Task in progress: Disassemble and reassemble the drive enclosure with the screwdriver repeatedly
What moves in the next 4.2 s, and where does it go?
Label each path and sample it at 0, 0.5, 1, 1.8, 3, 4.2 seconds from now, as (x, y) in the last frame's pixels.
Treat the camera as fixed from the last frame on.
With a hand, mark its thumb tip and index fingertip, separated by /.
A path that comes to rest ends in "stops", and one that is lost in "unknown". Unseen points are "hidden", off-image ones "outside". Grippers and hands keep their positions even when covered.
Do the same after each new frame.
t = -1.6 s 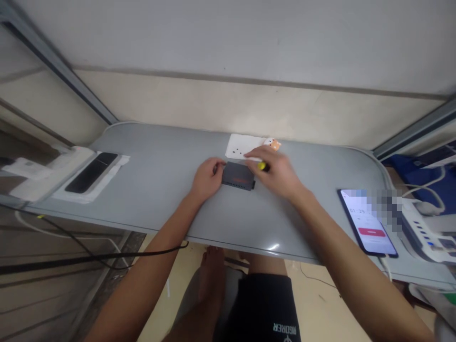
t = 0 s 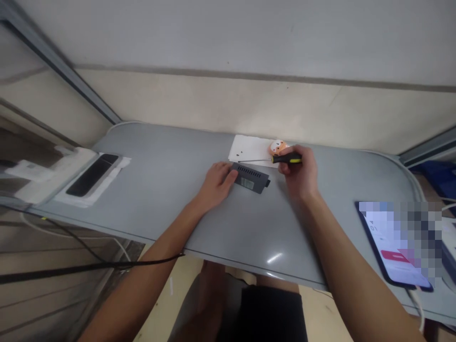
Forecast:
dark gray enclosure base with circuit board: (249, 180) (250, 178) (251, 179) (251, 179) (250, 178) (241, 174)
dark gray enclosure cover: (250, 175) (250, 174) (252, 174) (252, 174) (250, 173) (242, 170)
black and yellow screwdriver: (275, 160) (272, 163) (271, 164) (269, 164) (264, 157) (285, 159)
left hand: (237, 169)/(238, 175) (233, 173)/(236, 163) (232, 172)/(236, 168) (233, 173)/(235, 168) (231, 176)/(233, 169) (239, 175)/(243, 168)
right hand: (294, 145)/(284, 155) (290, 150)/(281, 158) (289, 150)/(281, 159) (287, 150)/(280, 159) (270, 150)/(260, 156) (305, 146)/(298, 154)

